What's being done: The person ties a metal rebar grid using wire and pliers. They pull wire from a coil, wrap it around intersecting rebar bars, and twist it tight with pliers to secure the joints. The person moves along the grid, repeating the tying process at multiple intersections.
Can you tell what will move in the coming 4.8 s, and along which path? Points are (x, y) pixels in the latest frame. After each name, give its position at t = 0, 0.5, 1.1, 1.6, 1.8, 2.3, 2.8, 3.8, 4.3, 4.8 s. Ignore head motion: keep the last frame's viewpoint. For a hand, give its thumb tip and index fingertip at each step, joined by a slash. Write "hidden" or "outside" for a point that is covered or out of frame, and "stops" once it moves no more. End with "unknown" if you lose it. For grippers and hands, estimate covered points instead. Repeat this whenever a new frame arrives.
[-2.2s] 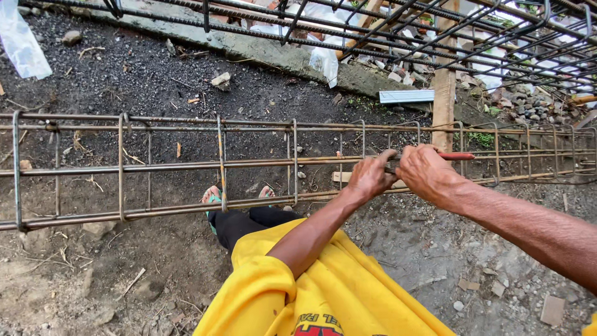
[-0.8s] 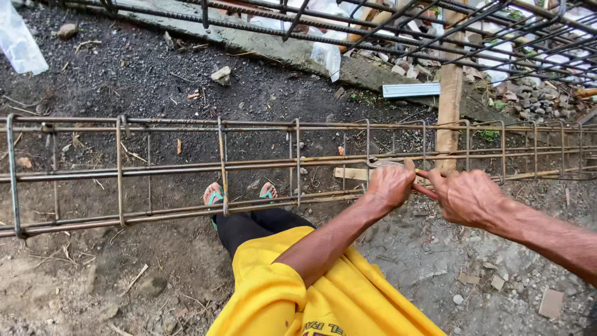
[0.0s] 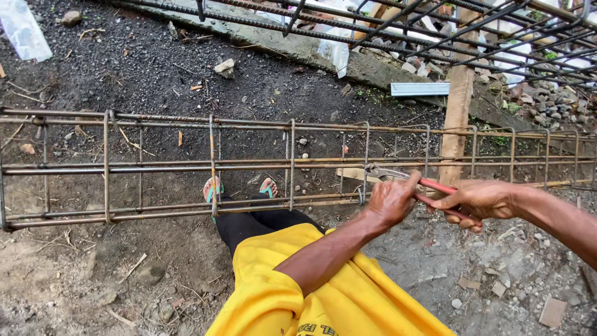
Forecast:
red-handled pliers: (417, 185) (413, 189) (417, 203) (415, 179) (432, 159) (399, 180) (345, 183) (341, 160) (323, 185) (309, 189)
thin length of tie wire: (373, 173) (372, 176) (377, 178) (362, 169) (354, 163) (328, 146) (307, 159) (309, 167) (292, 173) (282, 175)
left hand: (407, 191)/(413, 181) (410, 201)/(413, 182) (400, 208)/(413, 189) (398, 190)/(422, 154) (350, 163)/(346, 132) (318, 154)/(327, 141) (275, 129)/(314, 137) (314, 166)/(312, 179) (277, 148)/(284, 155) (269, 147)/(278, 156)
right hand: (432, 206)/(439, 213) (425, 208)/(450, 217) (424, 214)/(433, 230) (424, 206)/(398, 191) (432, 188)/(404, 161) (377, 174)/(366, 190) (323, 163)/(319, 187) (315, 148)/(315, 150) (305, 185)/(307, 201) (291, 185)/(288, 189)

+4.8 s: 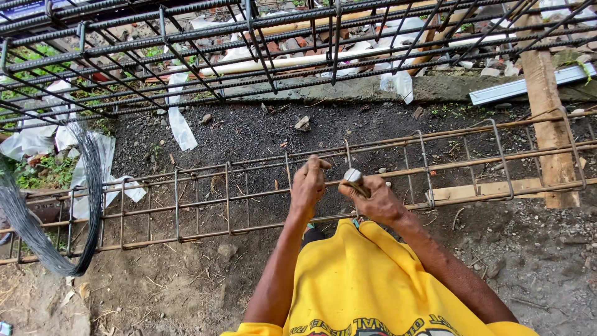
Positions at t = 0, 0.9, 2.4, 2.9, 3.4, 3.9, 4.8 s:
red-handled pliers: (359, 190) (380, 192) (364, 189) (359, 195) (362, 194) (361, 196) (362, 166)
thin length of tie wire: (334, 181) (336, 197) (338, 188) (338, 183) (334, 183) (338, 183) (343, 174)
left hand: (319, 161)/(329, 167) (326, 194)/(331, 201) (331, 192)/(337, 194) (330, 184)/(339, 181) (330, 184)/(323, 173) (341, 186)/(334, 171) (342, 177)/(350, 177)
right hand: (344, 189)/(343, 193) (347, 196)/(346, 189) (341, 177)/(341, 185) (344, 172)/(336, 175) (344, 169)/(335, 179) (344, 178)/(343, 180) (337, 153)/(340, 161)

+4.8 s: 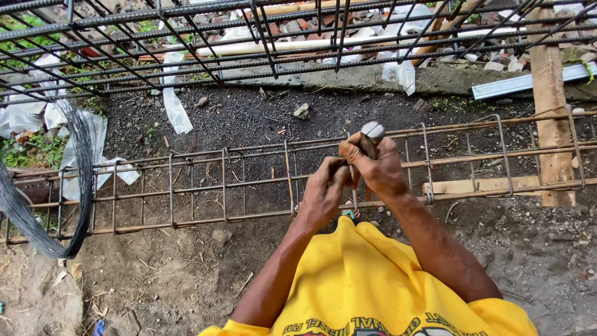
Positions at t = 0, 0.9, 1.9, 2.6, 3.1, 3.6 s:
red-handled pliers: (366, 157) (469, 228) (509, 197) (504, 177) (446, 144) (451, 147)
thin length of tie wire: (345, 164) (301, 123) (402, 141) (411, 133) (413, 128) (416, 122)
left hand: (344, 167)/(352, 167) (296, 125)/(304, 125) (401, 137)/(396, 131) (406, 131)/(401, 139) (410, 125)/(406, 134) (411, 120)/(410, 125)
right hand: (340, 142)/(343, 150) (429, 227)/(429, 230) (480, 176)/(481, 191) (473, 174)/(459, 162) (437, 139)/(434, 136) (434, 138)/(431, 143)

